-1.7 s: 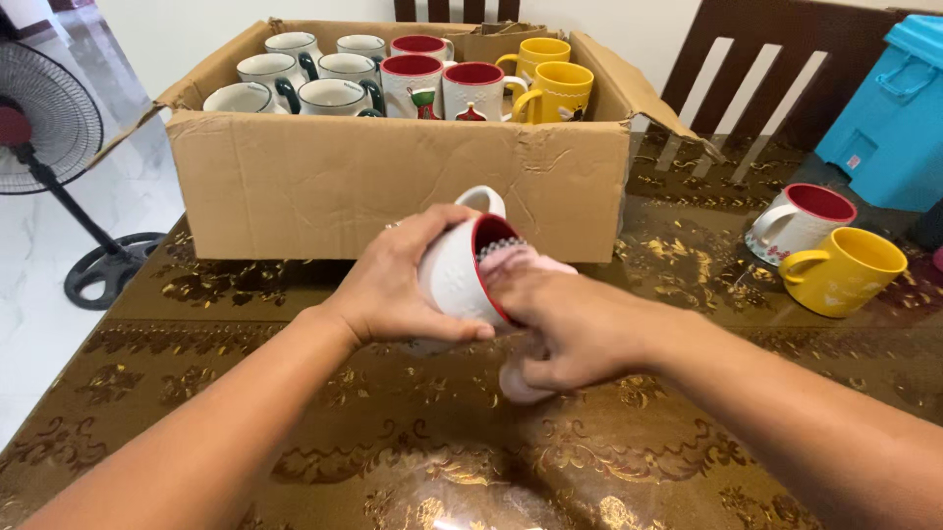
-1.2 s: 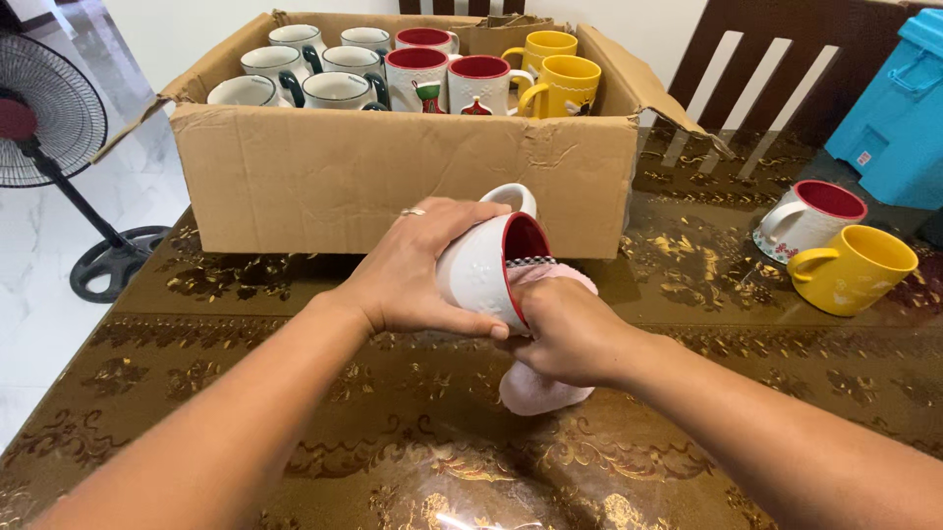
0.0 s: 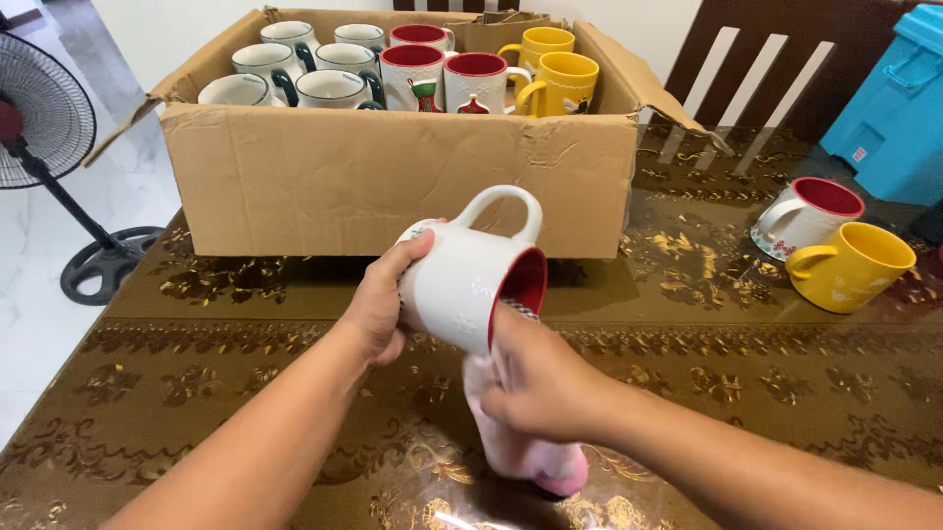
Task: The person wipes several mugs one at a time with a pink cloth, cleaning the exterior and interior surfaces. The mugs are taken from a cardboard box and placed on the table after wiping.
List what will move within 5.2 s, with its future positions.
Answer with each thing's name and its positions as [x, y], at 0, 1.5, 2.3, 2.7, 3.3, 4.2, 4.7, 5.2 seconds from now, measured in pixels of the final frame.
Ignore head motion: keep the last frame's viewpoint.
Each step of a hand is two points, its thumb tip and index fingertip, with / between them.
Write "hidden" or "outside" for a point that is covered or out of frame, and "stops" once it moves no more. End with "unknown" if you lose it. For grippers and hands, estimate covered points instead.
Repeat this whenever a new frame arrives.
white snowflake mug with red interior: [471, 284] [489, 278] [484, 268] [484, 283] [479, 242] [480, 288] [479, 236] [481, 255]
pink cloth with checkered trim: [519, 427] [552, 400] [528, 390] [523, 404] [515, 331] [513, 424] [485, 303] [473, 344]
left hand: [422, 236]/[447, 229] [441, 223]/[487, 258] [423, 223]/[474, 242] [431, 217]/[484, 265] [433, 230]/[446, 196] [430, 220]/[479, 244] [438, 194]/[465, 196] [424, 213]/[445, 190]
right hand: [491, 391]/[456, 317] [507, 345]/[497, 311] [498, 353]/[481, 303] [484, 362]/[471, 321] [543, 241]/[486, 256] [519, 376]/[486, 338] [518, 241]/[495, 240] [496, 300]/[474, 305]

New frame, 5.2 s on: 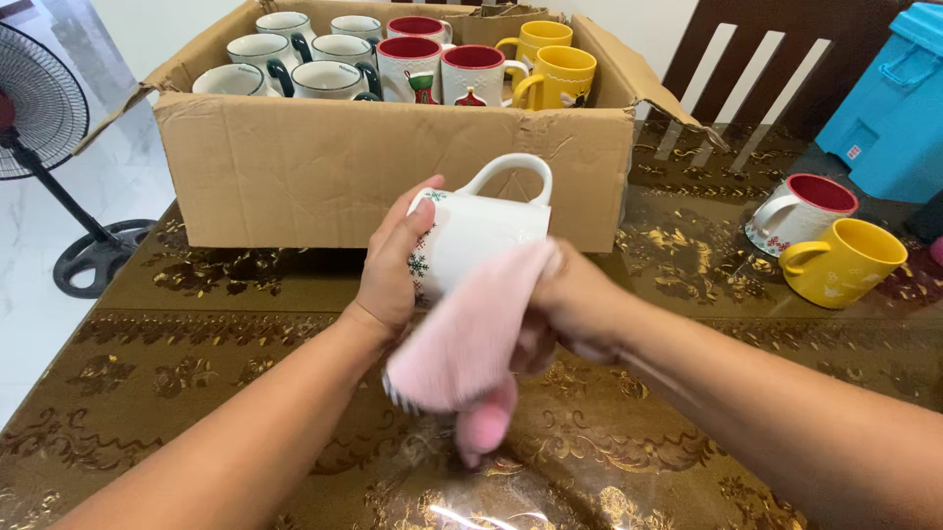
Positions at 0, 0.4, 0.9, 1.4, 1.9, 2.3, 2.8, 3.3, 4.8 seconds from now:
white snowflake mug with red interior: [480, 247] [477, 294] [478, 290] [467, 259] [474, 278] [468, 275] [492, 316] [507, 317] [464, 260]
pink cloth with checkered trim: [471, 336] [518, 415] [512, 408] [485, 318] [462, 369] [469, 352] [531, 319] [551, 304] [512, 285]
left hand: [423, 204]/[444, 181] [427, 229]/[466, 247] [431, 233]/[479, 260] [428, 225]/[446, 219] [420, 230]/[445, 222] [419, 232]/[468, 256] [445, 270]/[475, 302] [467, 259]/[512, 306] [450, 249]/[464, 261]
right hand: [495, 292]/[473, 297] [517, 380]/[489, 340] [514, 367]/[488, 326] [511, 252]/[481, 248] [486, 328]/[471, 300] [509, 313]/[488, 279] [530, 247]/[521, 253] [535, 220]/[519, 209] [504, 240]/[504, 216]

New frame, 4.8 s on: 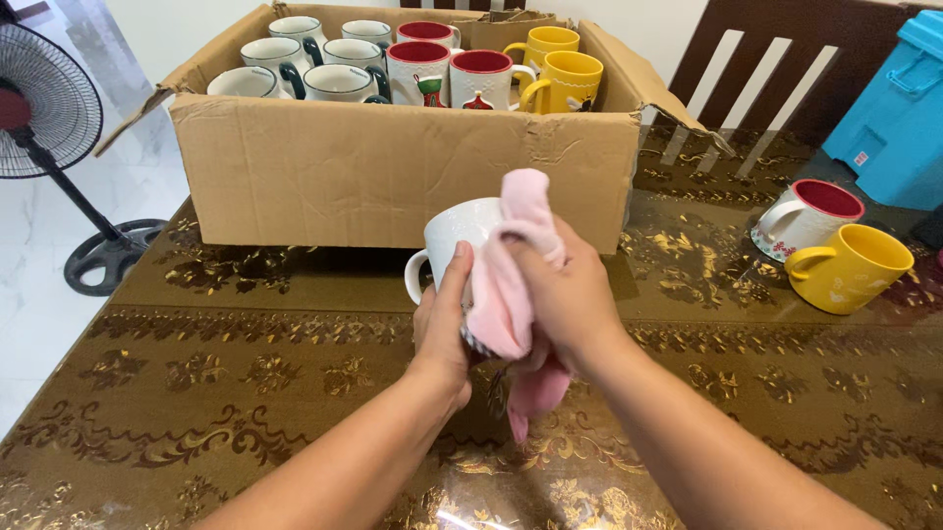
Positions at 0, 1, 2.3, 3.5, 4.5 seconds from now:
white snowflake mug with red interior: [471, 262] [472, 271] [474, 272] [451, 274] [546, 306]
pink cloth with checkered trim: [519, 287] [520, 287] [530, 317] [500, 316] [530, 430]
left hand: [457, 251]/[471, 263] [461, 265]/[481, 286] [449, 262]/[482, 275] [434, 270]/[449, 278] [532, 352]/[495, 263]
right hand: [512, 242]/[512, 219] [504, 252]/[508, 224] [556, 230]/[518, 244] [485, 276]/[499, 250] [523, 337]/[612, 256]

